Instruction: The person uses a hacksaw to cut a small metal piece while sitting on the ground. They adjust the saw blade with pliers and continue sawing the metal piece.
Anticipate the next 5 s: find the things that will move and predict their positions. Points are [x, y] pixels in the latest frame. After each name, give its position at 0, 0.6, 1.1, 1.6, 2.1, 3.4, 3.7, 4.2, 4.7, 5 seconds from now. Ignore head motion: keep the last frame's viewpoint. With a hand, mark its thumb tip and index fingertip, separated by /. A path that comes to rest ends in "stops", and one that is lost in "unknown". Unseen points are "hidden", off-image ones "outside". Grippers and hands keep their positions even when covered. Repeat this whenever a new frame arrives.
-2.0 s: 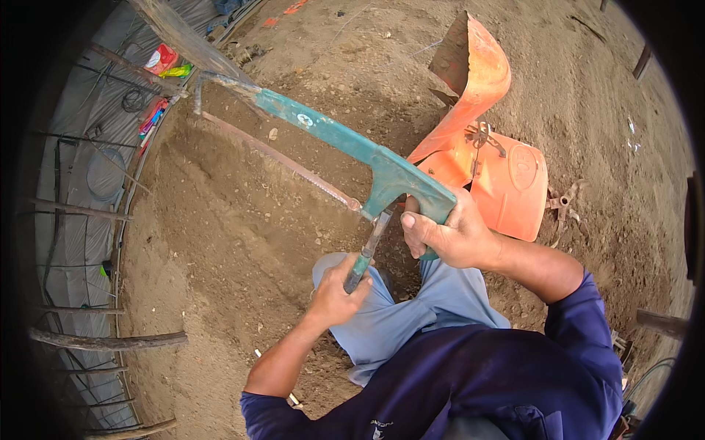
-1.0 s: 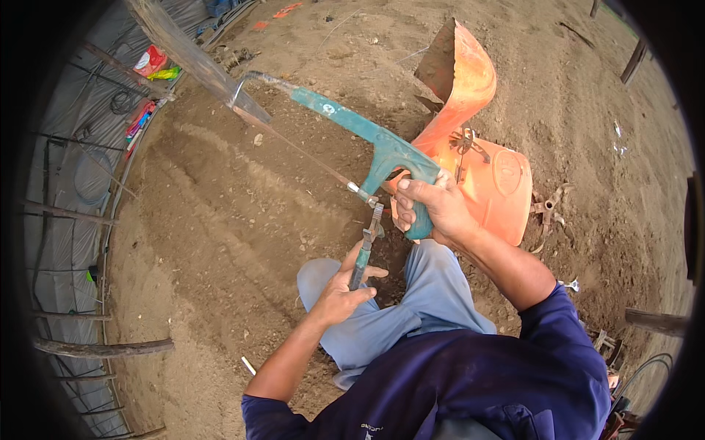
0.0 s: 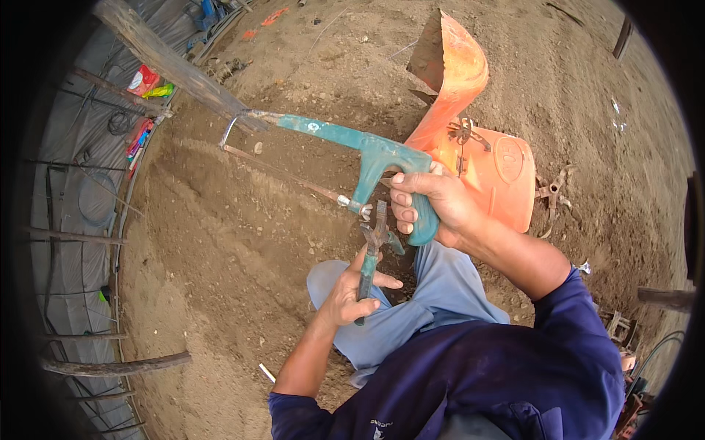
teal-handled hacksaw: [339, 134] [336, 141] [335, 143] [336, 141] [328, 246] [295, 245] [297, 197] [322, 160] [328, 143] [334, 133]
green-handled pliers: [373, 246] [369, 246] [369, 251] [367, 254] [369, 281] [366, 278] [370, 263] [382, 260] [342, 268] [348, 266]
left hand: [376, 308]/[396, 283] [377, 302]/[381, 286] [371, 301]/[377, 288] [380, 285]/[368, 286] [379, 287]/[373, 291] [374, 294]/[365, 290] [371, 290]/[363, 289] [384, 297]/[374, 296] [357, 302]/[355, 297] [362, 301]/[359, 294]
right hand: [399, 178]/[402, 184] [395, 186]/[402, 195] [394, 194]/[395, 195] [393, 206]/[391, 204] [402, 261]/[370, 241] [406, 263]/[367, 234] [405, 256]/[381, 226] [407, 230]/[404, 228] [408, 217]/[406, 213] [408, 214]/[403, 203]

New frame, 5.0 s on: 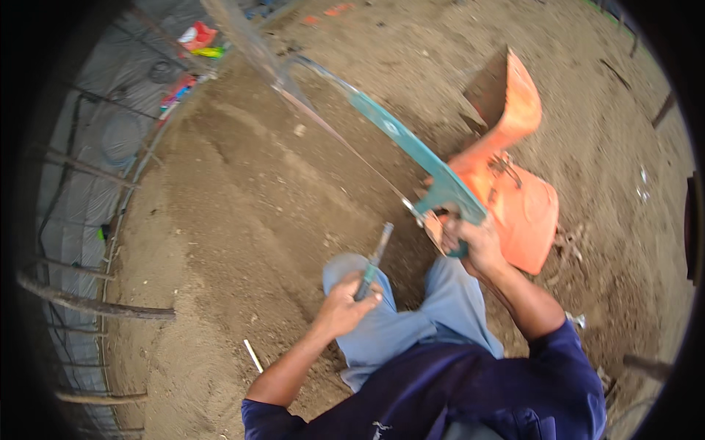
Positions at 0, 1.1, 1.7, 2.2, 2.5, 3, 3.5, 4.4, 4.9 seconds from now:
teal-handled hacksaw: [399, 133] [378, 148] [393, 144] [413, 139] [418, 116] [402, 131] [390, 133] [337, 215] [369, 160]
green-handled pliers: [373, 262] [396, 257] [398, 259] [404, 263] [411, 262] [411, 266] [401, 257] [384, 280] [398, 260]
left hand: [379, 298]/[376, 291] [390, 297]/[393, 278] [391, 290]/[379, 289] [400, 280]/[395, 273] [407, 281]/[404, 274] [399, 307]/[407, 296] [393, 299]/[403, 273] [387, 291]/[390, 270] [380, 284]/[390, 270]
right hand: [448, 225]/[444, 215] [437, 240]/[441, 243] [450, 243]/[443, 227] [468, 238]/[450, 224] [471, 236]/[460, 224] [460, 240]/[450, 226] [449, 241]/[448, 240] [419, 271]/[418, 233] [444, 272]/[440, 229]

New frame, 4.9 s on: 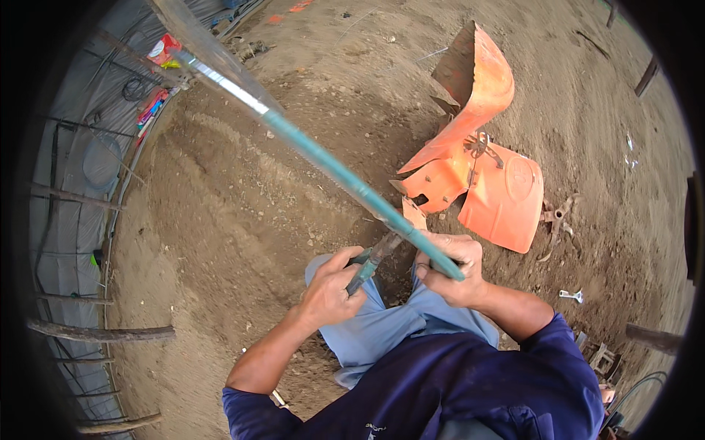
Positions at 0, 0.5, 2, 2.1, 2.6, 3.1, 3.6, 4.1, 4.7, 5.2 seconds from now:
teal-handled hacksaw: [325, 162] [388, 126] [365, 147] [362, 149] [365, 143] [391, 134] [391, 140] [377, 143] [360, 149] [369, 151]
green-handled pliers: [372, 260] [384, 261] [370, 244] [370, 243] [368, 244] [375, 256] [377, 254] [267, 318] [298, 386] [298, 386]
left hand: [356, 285]/[365, 270] [365, 286]/[378, 273] [350, 287]/[366, 256] [351, 285]/[366, 258] [366, 284]/[352, 280] [366, 282]/[364, 275] [371, 292]/[360, 285] [279, 329]/[277, 336] [310, 292]/[303, 282] [388, 252]/[388, 256]
right hand: [419, 270]/[408, 226] [445, 250]/[449, 256] [442, 244]/[437, 242] [440, 245]/[435, 242] [444, 249]/[430, 231] [459, 246]/[442, 232] [454, 238]/[446, 235] [439, 233]/[428, 224] [424, 230]/[421, 230] [426, 234]/[424, 234]

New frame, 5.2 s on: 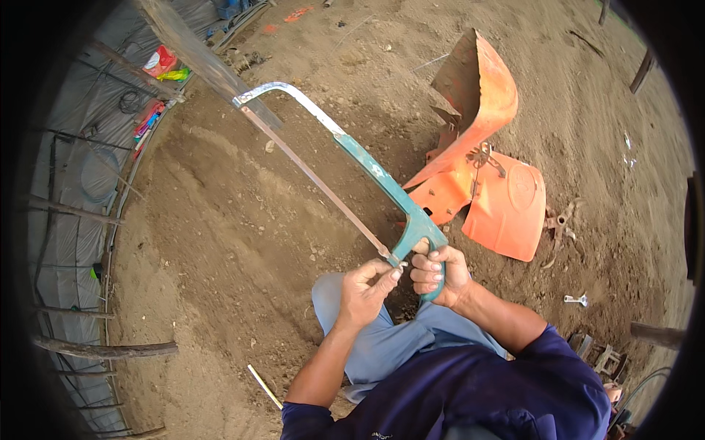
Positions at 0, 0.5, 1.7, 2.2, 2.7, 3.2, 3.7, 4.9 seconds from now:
teal-handled hacksaw: [374, 169] [351, 198] [405, 184] [427, 210] [426, 220] [439, 238] [442, 240] [403, 213]
left hand: [397, 273]/[396, 276] [345, 201]/[346, 178] [378, 209]/[372, 201] [427, 228]/[421, 231] [422, 231]/[422, 227] stops
right hand: [435, 253]/[433, 253] [425, 271]/[431, 287] [450, 256]/[445, 256] [485, 248]/[477, 238] [478, 252]/[461, 231] [498, 266]/[479, 236] [502, 271]/[483, 241] [459, 251]/[443, 222]

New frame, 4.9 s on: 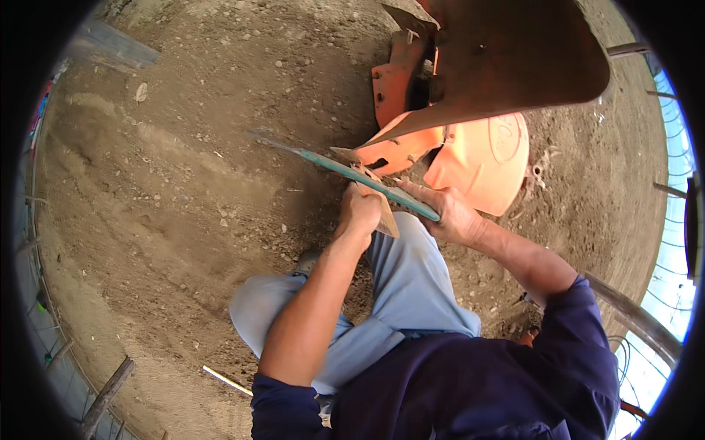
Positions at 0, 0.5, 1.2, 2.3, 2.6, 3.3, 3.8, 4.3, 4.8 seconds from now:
teal-handled hacksaw: [347, 172] [327, 167] [400, 204] [320, 166] [357, 181] [367, 189] [396, 207] stops
right hand: [437, 228]/[413, 188] [422, 224]/[400, 183] [466, 253]/[442, 207] [409, 220]/[389, 181] [437, 230]/[414, 191] [444, 239]/[420, 198] [459, 249]/[435, 209] stops

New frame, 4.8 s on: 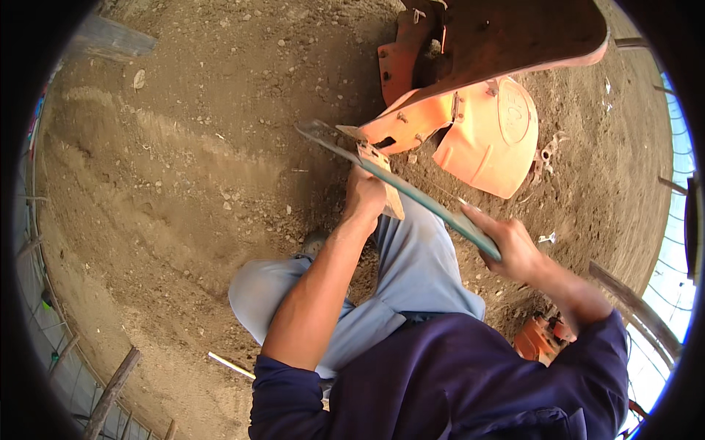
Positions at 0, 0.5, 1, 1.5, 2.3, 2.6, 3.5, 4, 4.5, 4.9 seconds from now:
teal-handled hacksaw: [404, 188] [376, 167] [336, 150] [363, 190] [563, 149] [428, 178] [439, 208] [405, 210] [356, 211] [317, 221]
green-handled pliers: hidden hidden hidden hidden [282, 396] [282, 396] [282, 396] [282, 396] [282, 396] [279, 355]
small orange metal plate: [383, 183] [384, 183] [389, 189] [373, 202] [213, 360] [246, 381] [240, 347] stops
left hand: [380, 165]/[384, 158] [380, 165]/[383, 158] [394, 181]/[391, 166] [377, 220]/[369, 198] [219, 377]/[211, 373] [243, 388]/[244, 391] [405, 329]/[410, 309] [394, 313]/[396, 302] [204, 387]/[204, 376] [289, 358]/[289, 366]
right hand: [466, 233]/[443, 192] [449, 216]/[424, 175] [418, 208]/[395, 172] [464, 248]/[447, 220] [537, 291]/[535, 286] [494, 296]/[499, 290] [483, 312]/[480, 309] [461, 308]/[454, 301] [445, 293]/[434, 289] [438, 294]/[430, 290]

